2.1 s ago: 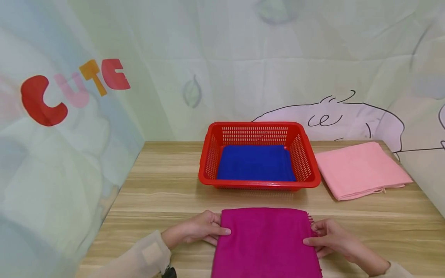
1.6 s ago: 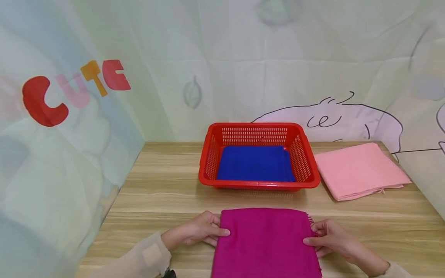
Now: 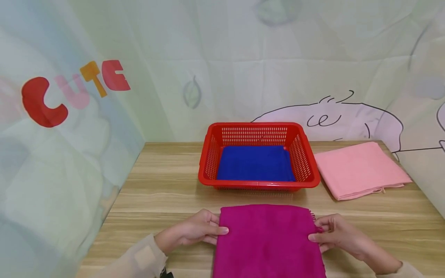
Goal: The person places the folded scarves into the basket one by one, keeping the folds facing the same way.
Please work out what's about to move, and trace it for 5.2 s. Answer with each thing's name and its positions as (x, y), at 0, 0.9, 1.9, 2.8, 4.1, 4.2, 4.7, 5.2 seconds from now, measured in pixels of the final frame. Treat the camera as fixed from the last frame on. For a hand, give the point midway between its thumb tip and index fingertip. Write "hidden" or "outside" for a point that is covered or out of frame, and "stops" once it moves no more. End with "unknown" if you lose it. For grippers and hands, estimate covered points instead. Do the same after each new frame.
magenta folded scarf: (268, 241) (268, 238) (270, 233) (271, 226) (269, 205) (269, 203) (270, 194) (270, 186)
left hand: (222, 229) (219, 226) (219, 220) (219, 211) (218, 189) (218, 187) (218, 177) (218, 169)
right hand: (300, 234) (301, 231) (306, 226) (309, 217) (305, 195) (306, 193) (305, 184) (305, 176)

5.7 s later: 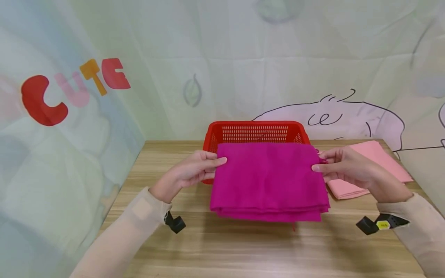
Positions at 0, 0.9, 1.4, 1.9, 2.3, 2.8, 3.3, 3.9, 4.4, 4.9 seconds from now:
magenta folded scarf: (269, 178) (266, 166) (265, 161) (264, 156) (262, 152) stops
left hand: (219, 161) (217, 151) (217, 148) (216, 142) (215, 139) (215, 136) (215, 136) (214, 136) (219, 135) (221, 138)
right hand: (303, 167) (300, 156) (299, 152) (297, 147) (292, 143) (289, 138) (289, 137) (285, 136) (285, 137) (282, 140)

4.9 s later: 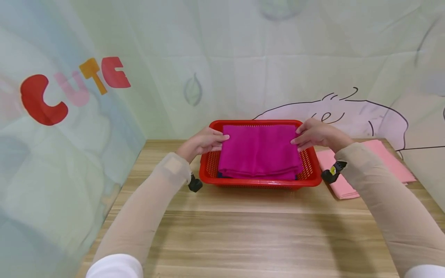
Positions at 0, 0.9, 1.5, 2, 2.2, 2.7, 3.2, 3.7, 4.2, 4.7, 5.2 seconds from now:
magenta folded scarf: (260, 150) (259, 153) (258, 154) (259, 155) (259, 156) stops
left hand: (221, 137) (222, 138) (224, 141) (224, 143) (225, 143) (223, 145) (221, 146) (219, 143) (212, 139) (205, 134) (202, 130)
right hand: (283, 139) (281, 142) (280, 144) (280, 145) (281, 145) (279, 147) (278, 150) (278, 143) (286, 138) (304, 139) (318, 146)

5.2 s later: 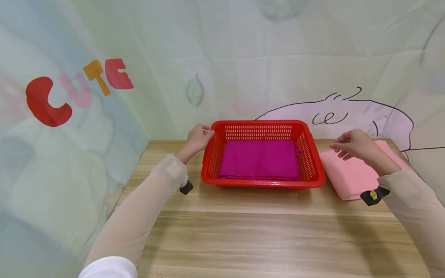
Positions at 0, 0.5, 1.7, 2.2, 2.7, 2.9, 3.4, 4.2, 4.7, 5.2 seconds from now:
right hand: (321, 147) (324, 167) (328, 184) (329, 186) (329, 186) (329, 186) (330, 186) (329, 188) (329, 189) (330, 192)

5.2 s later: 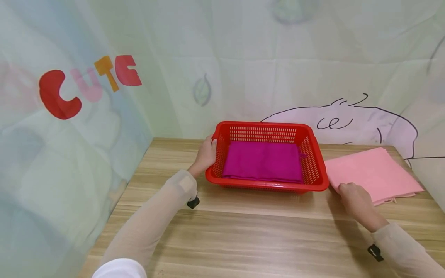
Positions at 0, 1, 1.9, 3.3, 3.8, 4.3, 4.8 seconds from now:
light pink folded scarf: (372, 176) (372, 177) (372, 179) (373, 181) (372, 182) stops
right hand: (333, 195) (333, 197) (335, 200) (340, 206) (342, 209) (343, 212) (342, 214)

